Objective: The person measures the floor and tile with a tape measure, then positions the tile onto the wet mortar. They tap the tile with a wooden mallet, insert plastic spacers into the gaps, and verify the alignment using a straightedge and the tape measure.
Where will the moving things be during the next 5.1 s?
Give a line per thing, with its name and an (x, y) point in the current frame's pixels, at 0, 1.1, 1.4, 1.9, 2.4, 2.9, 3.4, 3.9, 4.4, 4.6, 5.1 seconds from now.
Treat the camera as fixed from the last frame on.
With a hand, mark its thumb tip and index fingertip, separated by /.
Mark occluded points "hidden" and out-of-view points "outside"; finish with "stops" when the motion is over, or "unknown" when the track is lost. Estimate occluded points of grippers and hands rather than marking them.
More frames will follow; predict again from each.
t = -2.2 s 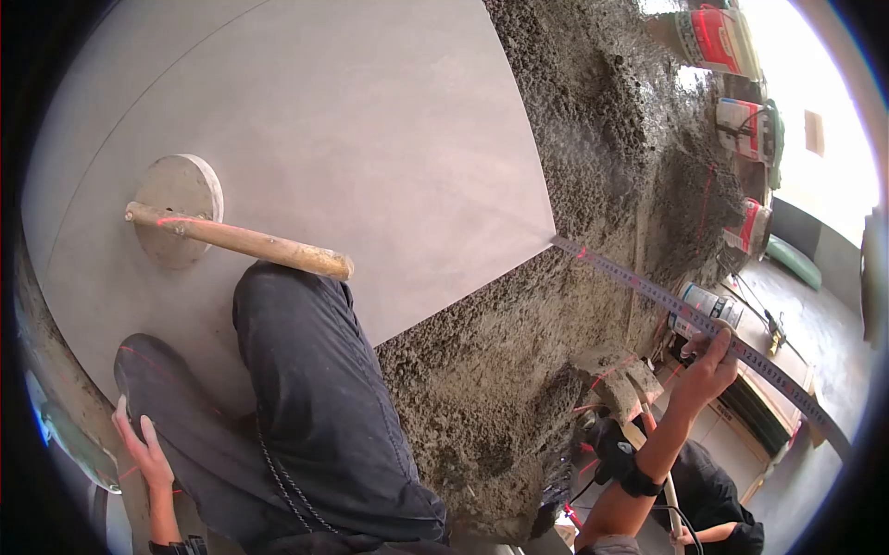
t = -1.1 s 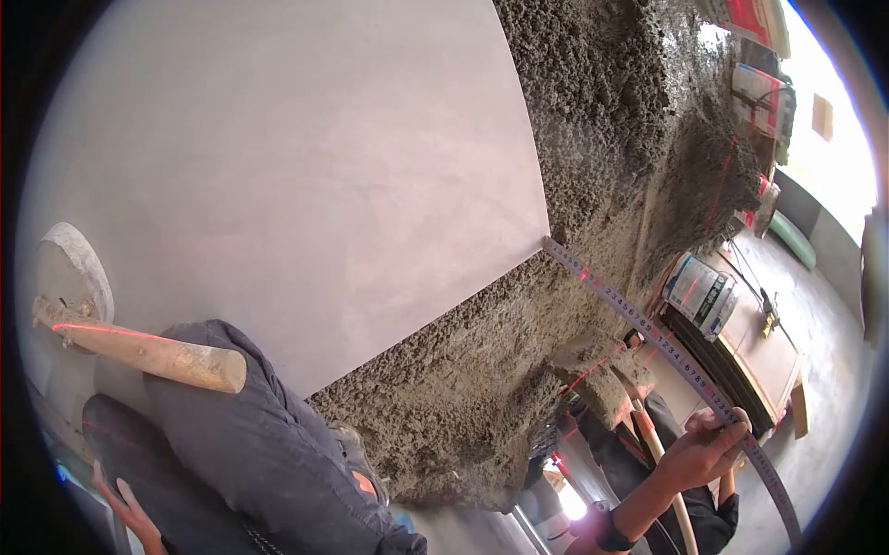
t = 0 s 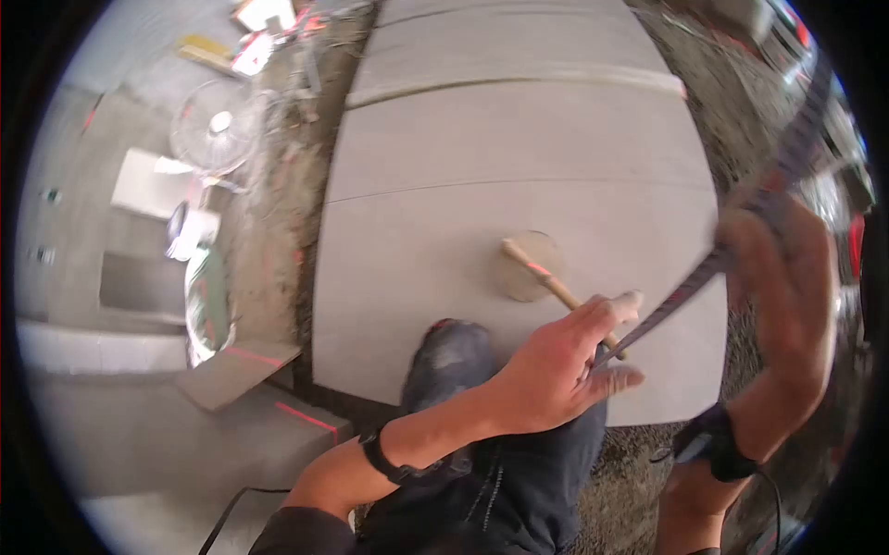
tape measure strip: (743, 233) (231, 393) (235, 389) (237, 389) (241, 341) (448, 103) (558, 119) stops
wooden mallet with round flat head: (539, 272) (539, 272) (539, 272) (539, 272) (539, 272) (539, 272) (547, 270) (424, 317) (354, 345) (381, 357) (371, 347)
left hand: (638, 372)/(632, 318) (255, 384)/(263, 391) (257, 383)/(264, 390) (259, 382)/(265, 387) (281, 327)/(287, 330) (507, 224)/(511, 226) (413, 356)/(388, 338) (361, 385)/(331, 380) (370, 393)/(333, 383) stops
right hand: (732, 235)/(734, 197) (692, 365)/(693, 352) (706, 365)/(711, 349) (707, 361)/(712, 341) (639, 306)/(652, 301) (556, 265)/(567, 251) (574, 318)/(587, 308) (450, 357)/(461, 345) (378, 387)/(393, 380) (409, 384)/(422, 376) (398, 378)/(412, 369)

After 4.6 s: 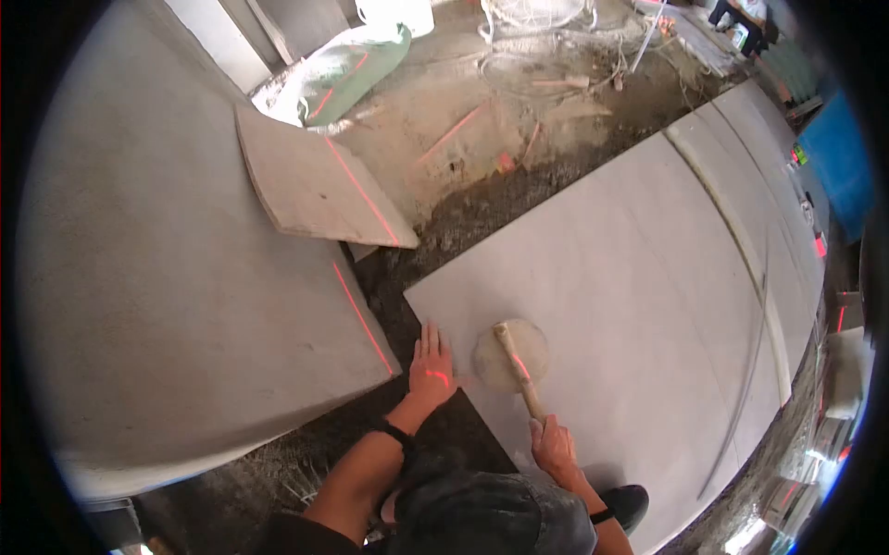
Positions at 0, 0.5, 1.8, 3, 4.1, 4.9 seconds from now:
wooden mallet with round flat head: (520, 366) (531, 355) (541, 356) (568, 363) (564, 371) (569, 363)
right hand: (534, 424)/(546, 424) (542, 418)/(557, 419) (548, 426)/(563, 424) (566, 417)/(578, 419) (564, 427)/(579, 429) (578, 434)/(583, 434)

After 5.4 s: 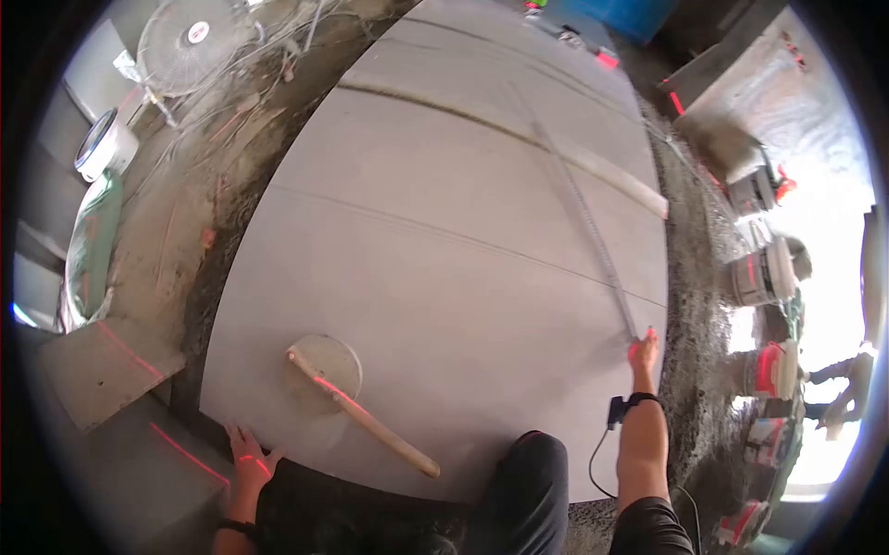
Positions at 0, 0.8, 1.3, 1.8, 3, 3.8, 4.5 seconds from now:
tape measure strip: (579, 201) (169, 282) (95, 432) (117, 420) (159, 346) (468, 249) (468, 249)
wooden mallet with round flat head: (338, 393) (338, 393) (338, 393) (338, 393) (338, 393) (338, 393) (397, 355)
left hand: (280, 455)/(238, 423) (294, 407)/(296, 378) (147, 421)/(153, 424) (156, 410)/(161, 417) (186, 366)/(189, 366) (335, 349)/(316, 344) (296, 199)/(279, 183)
right hand: (635, 336)/(641, 332) (356, 422)/(354, 423) (500, 289)/(505, 275) (508, 291)/(509, 276) (478, 298)/(488, 284) (553, 325)/(575, 312) (431, 409)/(451, 402)

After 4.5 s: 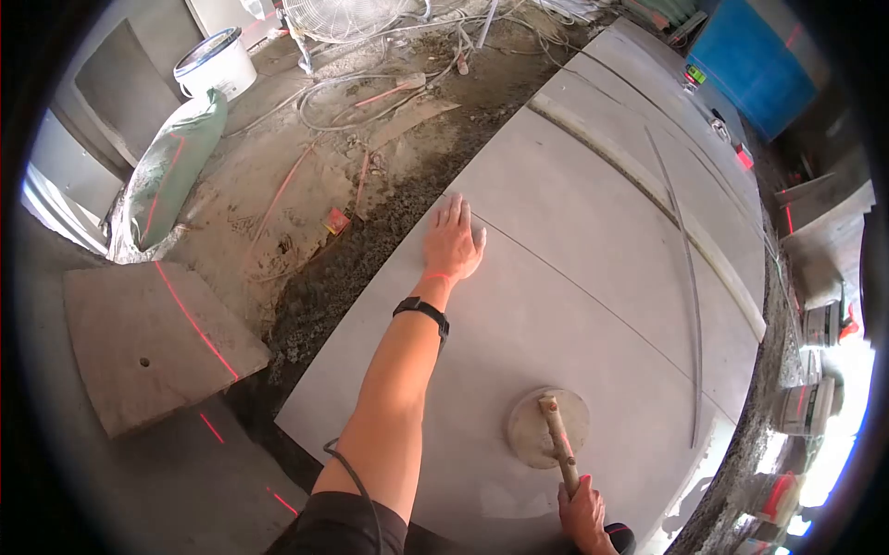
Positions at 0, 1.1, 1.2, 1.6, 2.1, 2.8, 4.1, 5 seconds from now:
tape measure strip: (690, 271) (690, 271) (690, 271) (690, 271) (690, 271) (690, 271) (701, 291) (620, 265)
wooden mallet with round flat head: (558, 440) (538, 491) (542, 486) (510, 500) (530, 495) (513, 504) (567, 457) (567, 457)
left hand: (482, 229)/(463, 201) (410, 455)/(397, 423) (409, 454)/(395, 423) (405, 451)/(392, 421) (402, 451)/(387, 421) (401, 453)/(388, 426) (394, 451)/(384, 424) (486, 471)/(484, 440)
right hand: (560, 489)/(578, 486) (526, 543)/(537, 543) (533, 545)/(545, 543) (514, 554)/(529, 550) outside/(540, 554) outside (671, 448)/(675, 449) (576, 503)/(571, 504)

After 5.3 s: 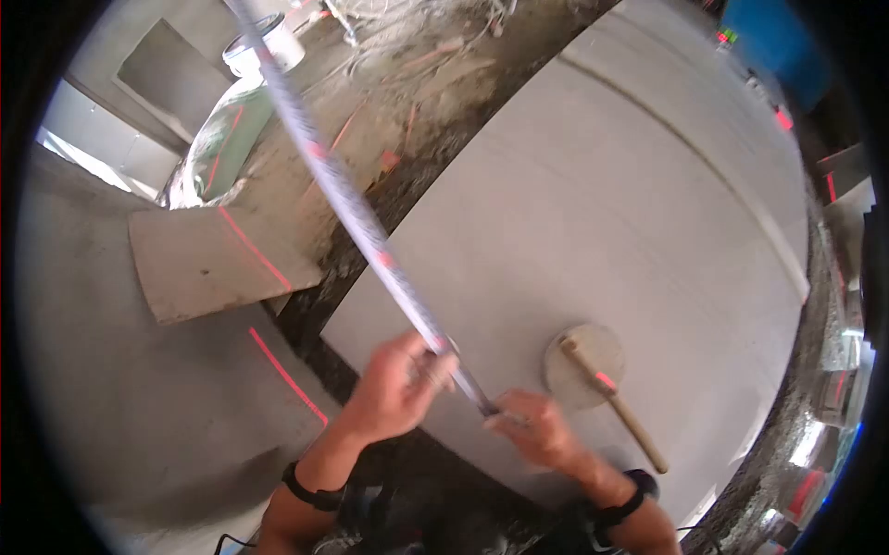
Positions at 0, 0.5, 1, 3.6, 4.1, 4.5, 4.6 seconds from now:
tape measure strip: (347, 205) (219, 341) (262, 340) (304, 343) (307, 344) (312, 344) (315, 341)
left hand: (452, 359)/(450, 357) (269, 333)/(267, 337) (275, 334)/(271, 336) (270, 331)/(272, 334) (268, 333)/(270, 334) (278, 331)/(278, 333) (284, 330)/(283, 331)
right hand: (490, 424)/(497, 413) (699, 358)/(721, 335) unknown

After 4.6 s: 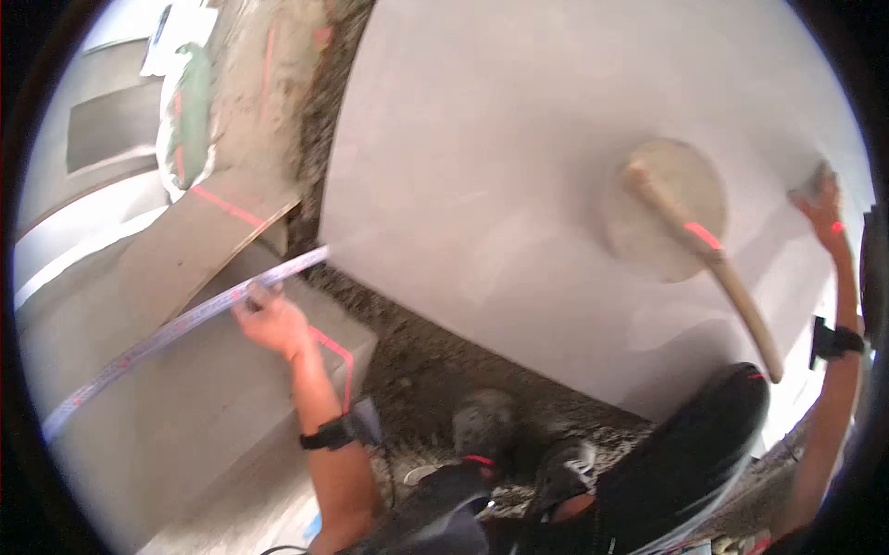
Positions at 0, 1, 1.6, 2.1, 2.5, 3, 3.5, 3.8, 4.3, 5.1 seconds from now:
wooden mallet with round flat head: (690, 229) (779, 244) (770, 221) hidden hidden outside hidden outside (714, 166) (728, 405)
left hand: (251, 282)/(256, 282) outside outside outside outside outside outside outside outside unknown
right hand: (797, 198)/(823, 165) (788, 320)/(802, 317) (786, 292)/(794, 300) unknown

